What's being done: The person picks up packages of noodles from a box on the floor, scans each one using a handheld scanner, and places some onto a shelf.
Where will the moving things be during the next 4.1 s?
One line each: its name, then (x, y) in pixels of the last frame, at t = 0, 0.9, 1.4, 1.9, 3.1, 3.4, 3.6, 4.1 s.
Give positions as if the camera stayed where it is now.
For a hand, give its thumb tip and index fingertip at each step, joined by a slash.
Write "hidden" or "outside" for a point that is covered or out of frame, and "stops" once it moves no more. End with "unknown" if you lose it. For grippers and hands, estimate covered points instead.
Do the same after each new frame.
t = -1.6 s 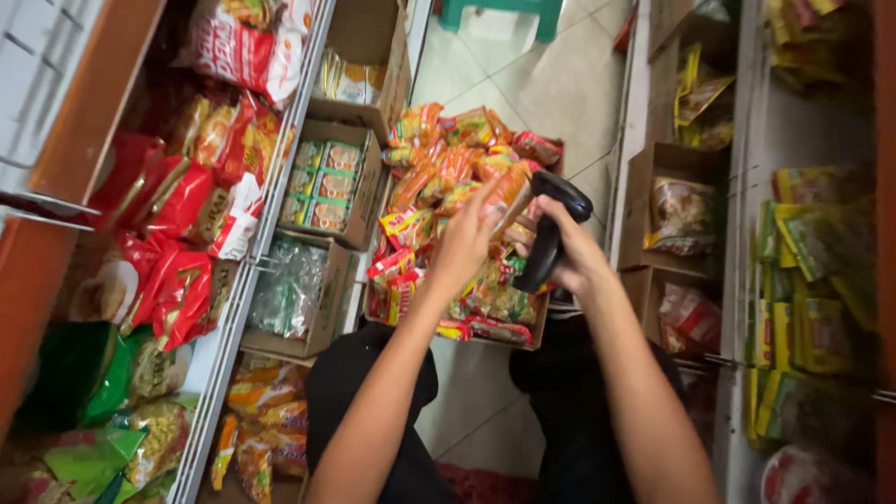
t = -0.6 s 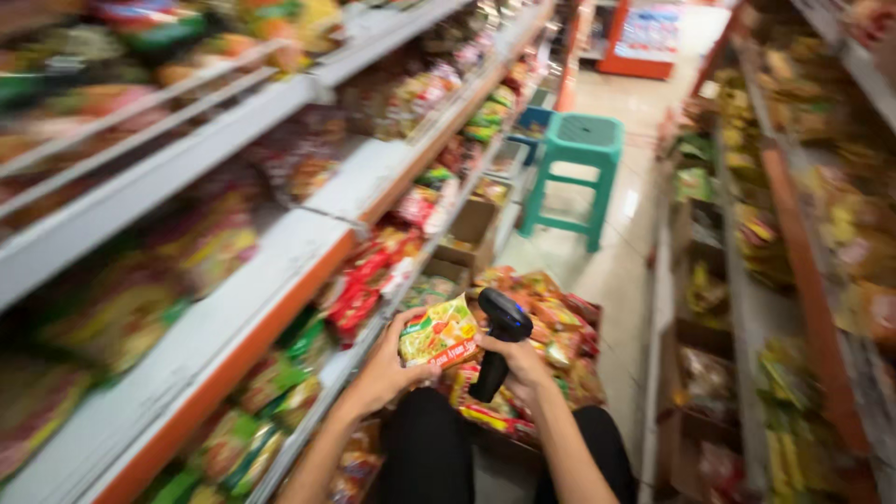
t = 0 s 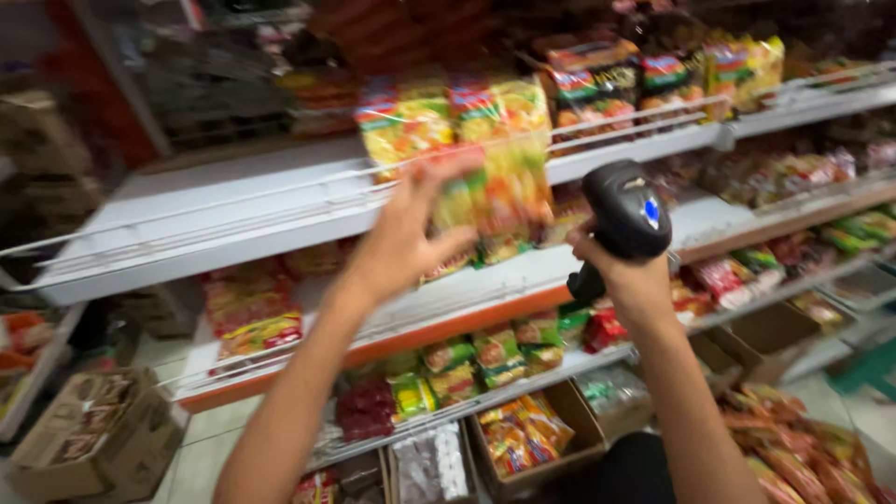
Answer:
black handheld barcode scanner: (623, 221) (556, 214) (680, 257) (882, 482) outside outside outside outside
orange-yellow Indomie noodle packet: (487, 193) (410, 140) hidden hidden hidden hidden hidden hidden
orange-yellow Indomie noodle packet: hidden hidden hidden (769, 437) (835, 474) (813, 477) (805, 478) (774, 453)
left hand: (474, 237)/(473, 161) (421, 144)/(387, 120) (635, 267)/(635, 252) (735, 449)/(735, 441) (806, 455)/(798, 451) (761, 440)/(759, 446) (757, 438)/(761, 449) (769, 450)/(761, 441)
right hand: (571, 242)/(584, 233) (514, 237)/(527, 225) (642, 267)/(655, 263) (842, 472)/(845, 480) outside outside outside (818, 503)/outside

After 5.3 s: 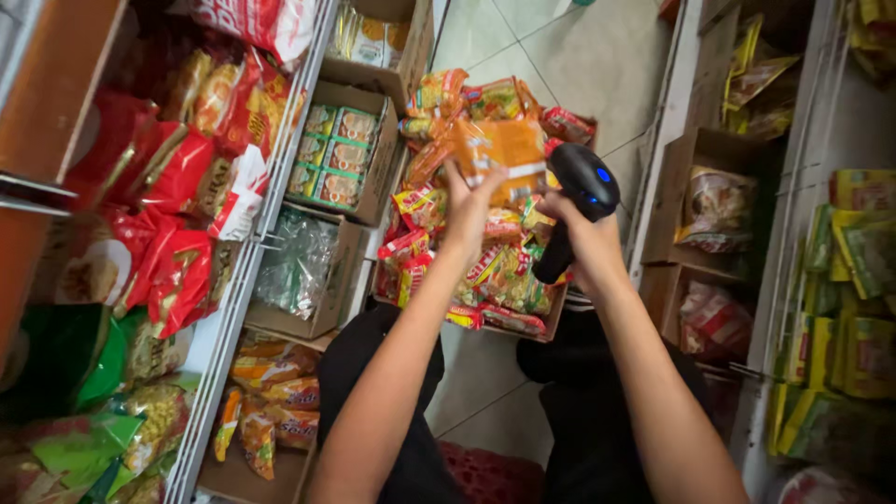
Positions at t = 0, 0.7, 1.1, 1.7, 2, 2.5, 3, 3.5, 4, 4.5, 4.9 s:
black handheld barcode scanner: (580, 193) (561, 174) (547, 250) outside hidden hidden hidden (516, 200) (615, 165) (589, 154) (591, 159)
orange-yellow Indomie noodle packet: (501, 157) (528, 177) (522, 197) hidden hidden hidden hidden hidden hidden hidden hidden
red-yellow Sarimi noodle packet: (490, 269) (490, 269) (490, 269) (490, 269) (490, 269) (490, 269) (490, 269) (490, 269) (490, 269) (490, 269) (535, 231)
left hand: (502, 168)/(459, 146) (540, 223)/(507, 173) (535, 231)/(501, 144) unknown
right hand: (552, 203)/(554, 188) (543, 172)/(518, 171) (566, 183)/(521, 183) outside unknown

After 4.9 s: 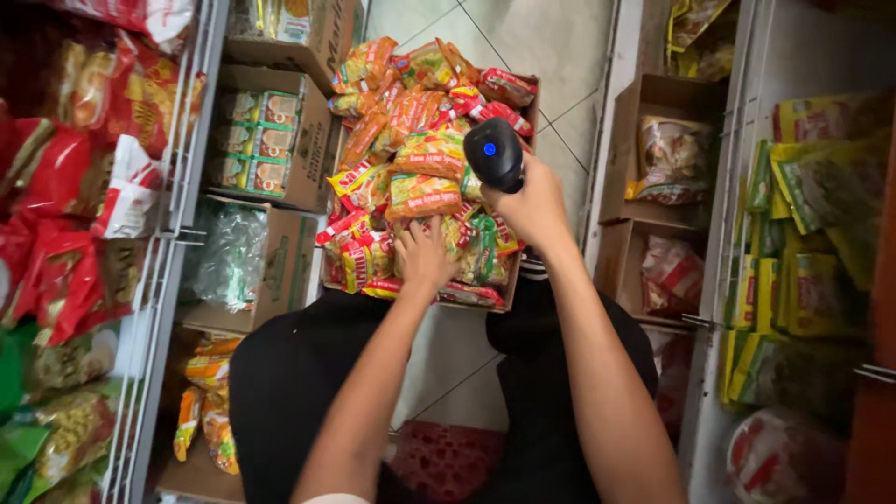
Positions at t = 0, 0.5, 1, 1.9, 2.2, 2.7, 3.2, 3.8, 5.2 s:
black handheld barcode scanner: (494, 155) (524, 153) (534, 157) (509, 184) (540, 180) (543, 157) (530, 156) (412, 177) outside
red-yellow Sarimi noodle packet: (445, 245) (416, 166) (458, 163) (420, 134) (485, 171) (477, 178) (448, 172) (250, 337) hidden
left hand: (456, 262)/(433, 212) (410, 183)/(404, 153) (448, 179)/(449, 144) (443, 159)/(409, 117) (501, 210)/(472, 157) (467, 170)/(439, 133) (449, 163)/(413, 138) (304, 292)/(204, 234) outside
right hand: (487, 189)/(496, 164) (499, 172)/(503, 166) (492, 173)/(502, 150) (473, 203)/(483, 200) (536, 146)/(523, 162) (508, 165)/(499, 152) (497, 173)/(505, 160) (380, 218)/(383, 184) outside

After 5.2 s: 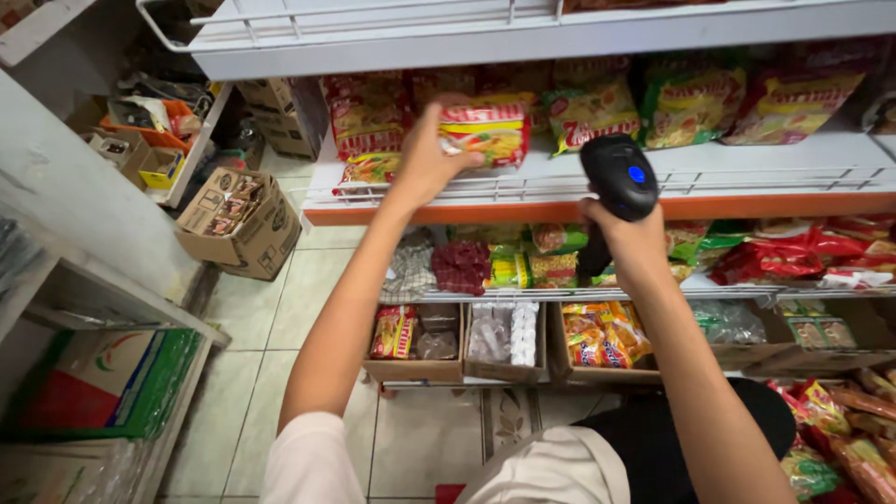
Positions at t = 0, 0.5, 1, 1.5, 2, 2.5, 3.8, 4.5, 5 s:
black handheld barcode scanner: (617, 185) (649, 191) (614, 195) (610, 189) (547, 189) (554, 186) (563, 185) (588, 192) (777, 250)
red-yellow Sarimi noodle packet: (483, 133) (512, 107) (509, 106) (509, 106) (509, 106) (509, 106) (509, 106) (509, 106) hidden
red-yellow Sarimi noodle packet: (370, 172) (370, 172) (389, 167) (401, 158) (438, 118) (440, 102) (440, 102) (440, 102) hidden
left hand: (482, 155)/(460, 103) (508, 128)/(495, 83) (391, 172)/(355, 160) (391, 175)/(385, 117) (436, 136)/(415, 67) (392, 152)/(379, 82) (447, 115)/(445, 66) (503, 144)/(491, 117) (681, 284)/(688, 282)
right hand: (583, 206)/(592, 193) (612, 208)/(624, 191) (582, 215)/(589, 207) (579, 211)/(586, 200) (524, 211)/(530, 210) (531, 210)/(536, 213) (540, 209)/(546, 216) (565, 214)/(573, 211) (742, 275)/(769, 261)

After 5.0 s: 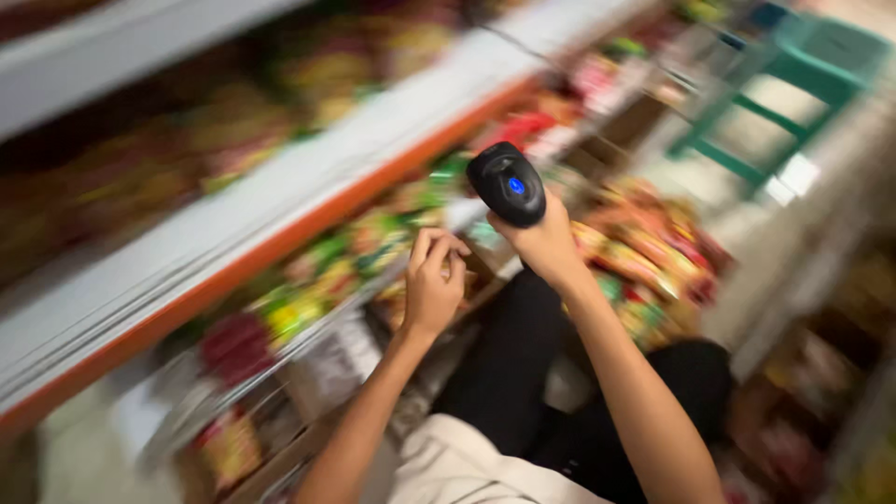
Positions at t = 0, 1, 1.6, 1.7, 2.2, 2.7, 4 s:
black handheld barcode scanner: (507, 185) (705, 291) (717, 291) (720, 285) (760, 254) (784, 264) (743, 254)
green-yellow Sarimi noodle packet: hidden (680, 314) (676, 285) (677, 284) (703, 276) (753, 225) (717, 188)
left hand: (460, 257)/(463, 252) (652, 324)/(646, 297) (645, 321)/(642, 281) (643, 319)/(645, 279) (667, 290)/(666, 267) (723, 261)/(702, 226) (701, 202)/(694, 193)
right hand: (496, 221)/(508, 196) (701, 315)/(709, 300) (706, 310)/(714, 301) (708, 303)/(717, 295) (736, 266)/(746, 263) (763, 258)/(765, 256) (721, 270)/(735, 258)

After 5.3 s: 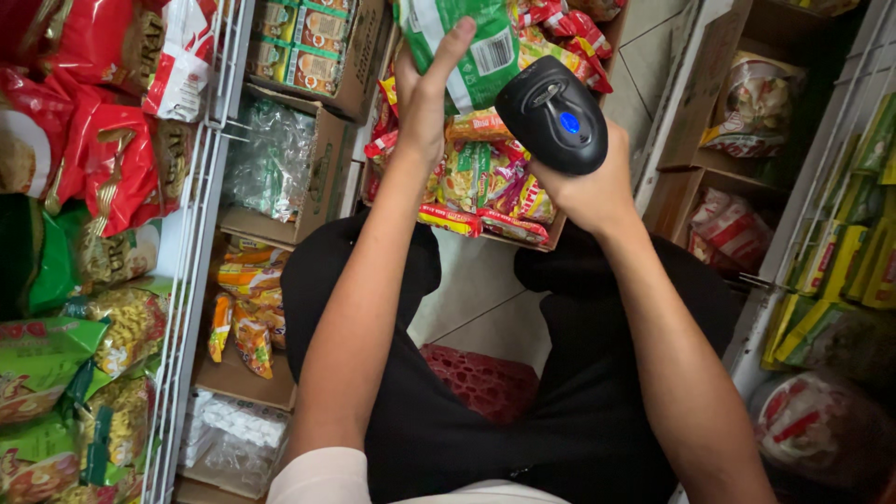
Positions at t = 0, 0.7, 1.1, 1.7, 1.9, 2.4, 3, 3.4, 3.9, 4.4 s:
black handheld barcode scanner: (553, 116) (623, 93) (548, 92) (345, 150) (227, 88) outside (12, 181) (27, 202) (470, 106) (527, 174)
green-yellow Sarimi noodle packet: (462, 49) (541, 82) (469, 180) (201, 361) (3, 427) outside outside outside hidden hidden
left hand: (463, 40)/(464, 16) (531, 134)/(567, 58) (432, 195)/(323, 100) (214, 371)/(6, 291) (47, 434)/outside outside outside outside (407, 168)/(395, 141) (500, 200)/(495, 183)
right hand: (535, 158)/(544, 124) (603, 70)/(569, 56) (529, 130)/(476, 107) (319, 227)/(298, 137) (191, 200)/(168, 110) outside (8, 271)/(10, 224) (2, 277)/(0, 251) (468, 151)/(479, 134) (542, 207)/(549, 182)

